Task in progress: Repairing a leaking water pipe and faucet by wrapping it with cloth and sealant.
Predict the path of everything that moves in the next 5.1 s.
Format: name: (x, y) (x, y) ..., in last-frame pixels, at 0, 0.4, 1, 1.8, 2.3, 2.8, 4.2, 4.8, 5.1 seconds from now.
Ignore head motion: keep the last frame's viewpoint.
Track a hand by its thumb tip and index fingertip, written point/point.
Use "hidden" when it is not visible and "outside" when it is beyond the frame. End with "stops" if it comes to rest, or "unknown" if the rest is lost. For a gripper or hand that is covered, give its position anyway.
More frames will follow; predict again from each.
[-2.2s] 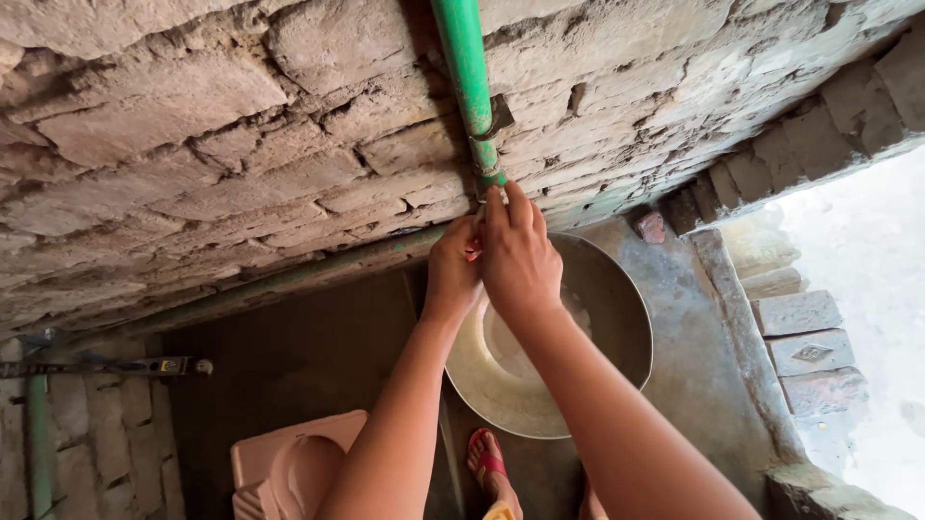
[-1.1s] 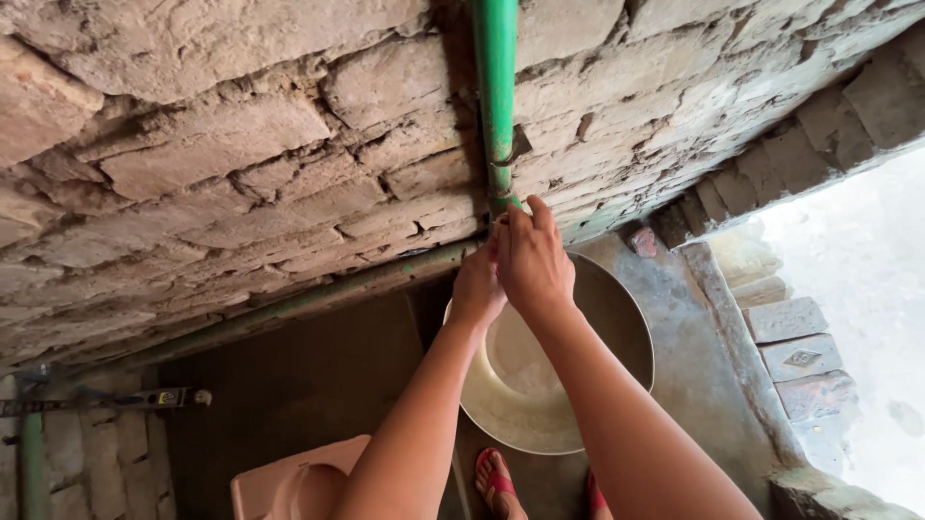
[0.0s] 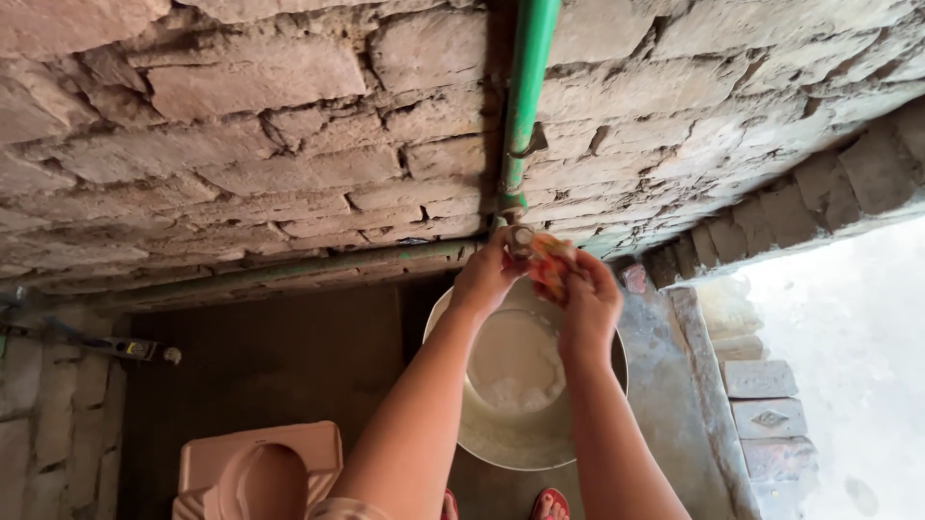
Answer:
orange and red patterned cloth: (551, 264) (551, 268) (522, 237) (532, 238) (517, 256) (518, 260) (523, 253) (542, 279) (542, 256)
left hand: (531, 264)/(518, 237) (529, 254)/(518, 231) (535, 258)/(520, 233) (460, 132)/(468, 69) (452, 126)/(476, 88) (447, 123)/(470, 85) (456, 125)/(480, 82) (464, 127)/(488, 81) (464, 131)/(486, 85)
right hand: (569, 269)/(566, 250) (539, 279)/(567, 241) (528, 225)/(525, 216) (525, 248)/(521, 224) (519, 237)/(516, 233) (528, 257)/(521, 233) (527, 263)/(526, 245) (551, 271)/(551, 253) (552, 260)/(553, 242)

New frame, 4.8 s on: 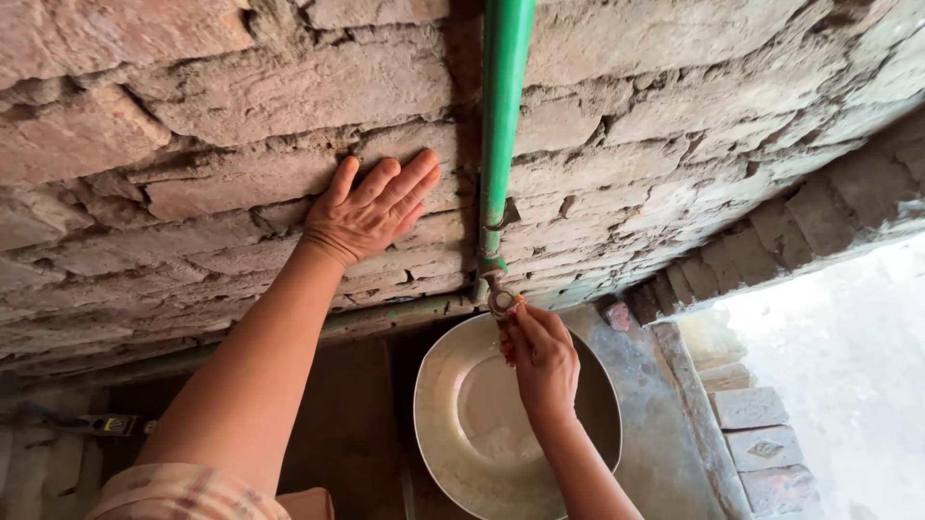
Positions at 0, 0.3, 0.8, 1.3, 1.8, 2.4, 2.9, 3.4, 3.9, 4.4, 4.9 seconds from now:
orange and red patterned cloth: (509, 335) (506, 314) (505, 313) (505, 319) (541, 355) (526, 319) (531, 325) (539, 341) (536, 342) (521, 318) (532, 339)
left hand: (423, 200)/(440, 164) (424, 204)/(438, 167) (422, 202)/(437, 166) (422, 208)/(437, 170) (430, 193)/(425, 128) (395, 227)/(411, 181) (386, 233)/(399, 188) (386, 233)/(398, 190) (378, 237)/(395, 192) (382, 232)/(403, 191) (430, 213)/(400, 164)
right hand: (516, 327)/(515, 310) (516, 316)/(516, 300) (509, 321)/(507, 305) (496, 282)/(493, 283) (547, 347)/(545, 336) (527, 300)/(523, 298) (532, 314)/(532, 311) (541, 333)/(541, 330) (537, 333)/(537, 333) (527, 310)/(527, 307) (533, 335)/(534, 332)

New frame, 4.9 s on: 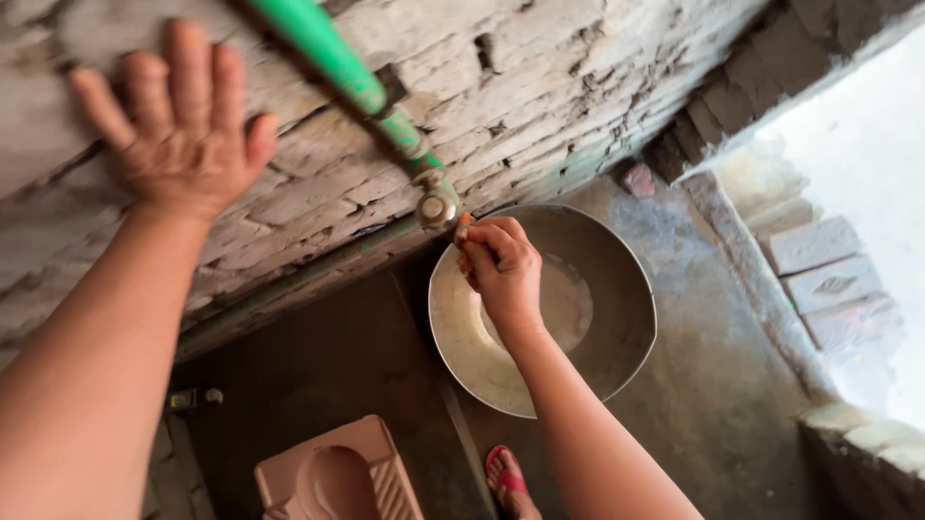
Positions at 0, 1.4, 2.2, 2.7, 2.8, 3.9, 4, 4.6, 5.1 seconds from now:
orange and red patterned cloth: (465, 248) (388, 235) (418, 162) (414, 213) (409, 200) (417, 223) (419, 233) (424, 232) (429, 235)
left hand: (265, 113)/(214, 54) (394, 242)/(367, 206) (419, 191)/(409, 167) (415, 217)/(405, 196) (410, 208)/(400, 188) (418, 224)/(411, 208) (417, 228)/(410, 210) (414, 222)/(415, 205) (445, 229)/(399, 204)
right hand: (466, 244)/(465, 240) (460, 12)/outside (453, 11)/outside (454, 10)/outside (457, 10)/outside (472, 8)/outside (471, 10)/outside (471, 3)/outside (467, 7)/outside

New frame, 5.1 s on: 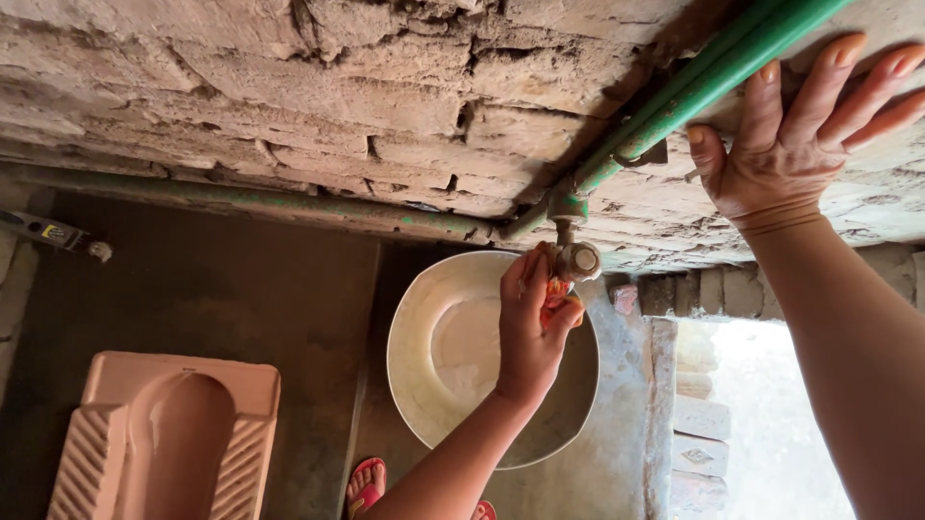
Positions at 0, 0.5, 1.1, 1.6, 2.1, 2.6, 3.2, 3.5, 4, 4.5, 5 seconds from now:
orange and red patterned cloth: (558, 296) (550, 292) (555, 268) (546, 280) (526, 282) (533, 299) (534, 309) (536, 314) (532, 302) (519, 306) (521, 307)
round metal faucet knob: (581, 260) (581, 260) (581, 260) (581, 260) (581, 260) (573, 250) (566, 259) (573, 257) (584, 279) stops
left hand: (577, 302)/(548, 252) (567, 284)/(552, 240) (581, 287)/(545, 240) (570, 293)/(552, 271) (528, 300)/(537, 270) (548, 300)/(549, 285) (541, 296)/(552, 285) (543, 283)/(550, 281) (526, 264)/(541, 269) (514, 269)/(521, 275) (542, 280)/(539, 281)
right hand: (713, 142)/(767, 70) (714, 141)/(768, 71) (707, 142)/(757, 74) (699, 136)/(752, 67) (587, 207)/(617, 181) (545, 243)/(583, 266) (561, 285)/(559, 236) (570, 291)/(546, 262) (582, 304)/(581, 283) (548, 292)/(538, 287) (540, 292)/(534, 284)

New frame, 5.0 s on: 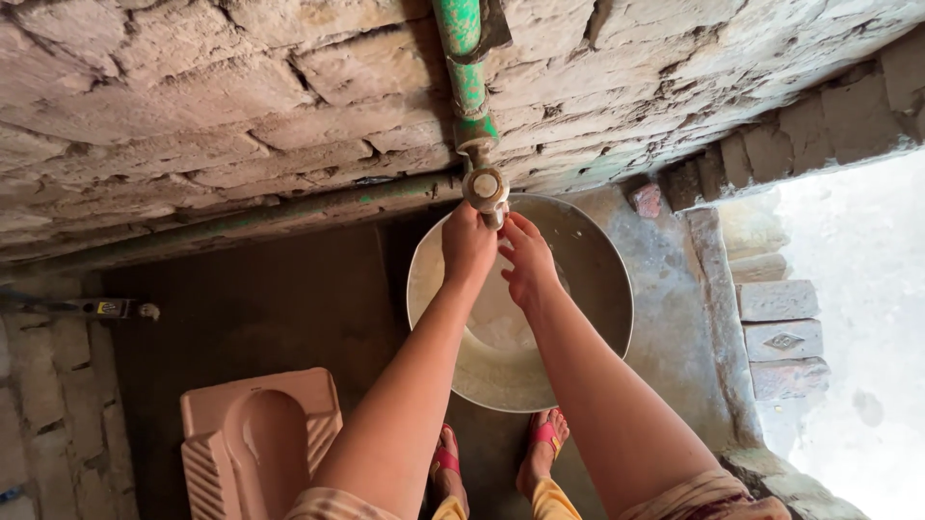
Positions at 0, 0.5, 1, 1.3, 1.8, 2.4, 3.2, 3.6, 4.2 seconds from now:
left hand: (495, 206)/(497, 208) (482, 205)/(494, 211) (468, 202)/(468, 209) (415, 197)/(424, 191) (488, 206)/(502, 208) (497, 194)/(492, 197) (506, 236)/(497, 212) (502, 227)/(499, 222) (456, 200)/(469, 205)
right hand: (508, 219)/(505, 213) (496, 210)/(491, 210) (495, 204)/(484, 210) (528, 227)/(522, 223) (519, 214)/(496, 218) (506, 205)/(487, 206) (507, 205)/(479, 207) (492, 221)/(480, 221) (471, 222)/(470, 224)

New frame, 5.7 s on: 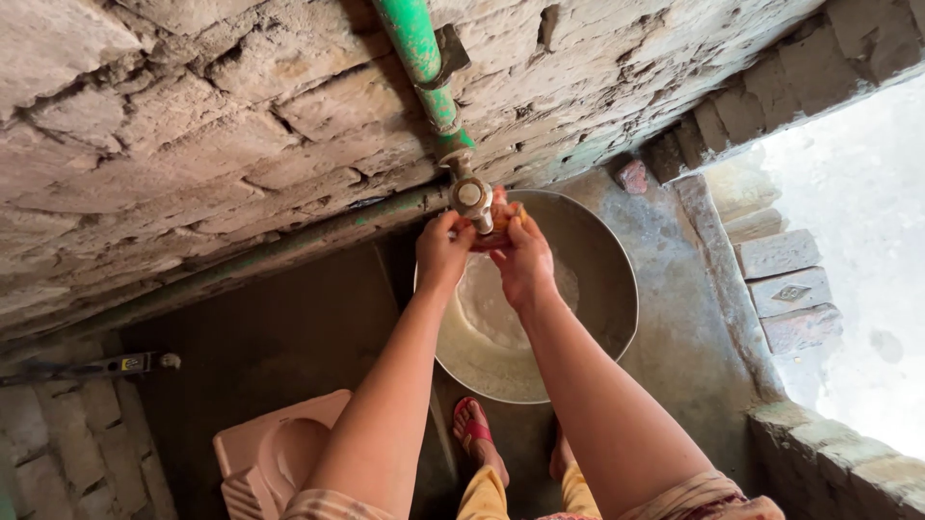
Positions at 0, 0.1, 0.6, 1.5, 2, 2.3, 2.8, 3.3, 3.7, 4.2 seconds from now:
orange and red patterned cloth: (490, 231) (495, 224) (499, 206) (521, 219) (480, 253) (480, 253) (480, 254) (480, 250) hidden hidden
left hand: (469, 229)/(458, 219) (461, 228)/(454, 218) (460, 221)/(461, 221) (457, 212)/(466, 218) (473, 221)/(484, 217) (448, 221)/(453, 221) (458, 222)/(474, 236) (456, 203)/(465, 207) (503, 231)/(491, 216) (491, 222)/(485, 233)
right hand: (514, 218)/(502, 208) (522, 214)/(516, 200) (505, 212)/(495, 198) (561, 206)/(554, 202) (485, 220)/(476, 218) (465, 225)/(467, 220) (493, 210)/(483, 215) (482, 216)/(477, 211) (502, 203)/(473, 212) (488, 229)/(473, 232)

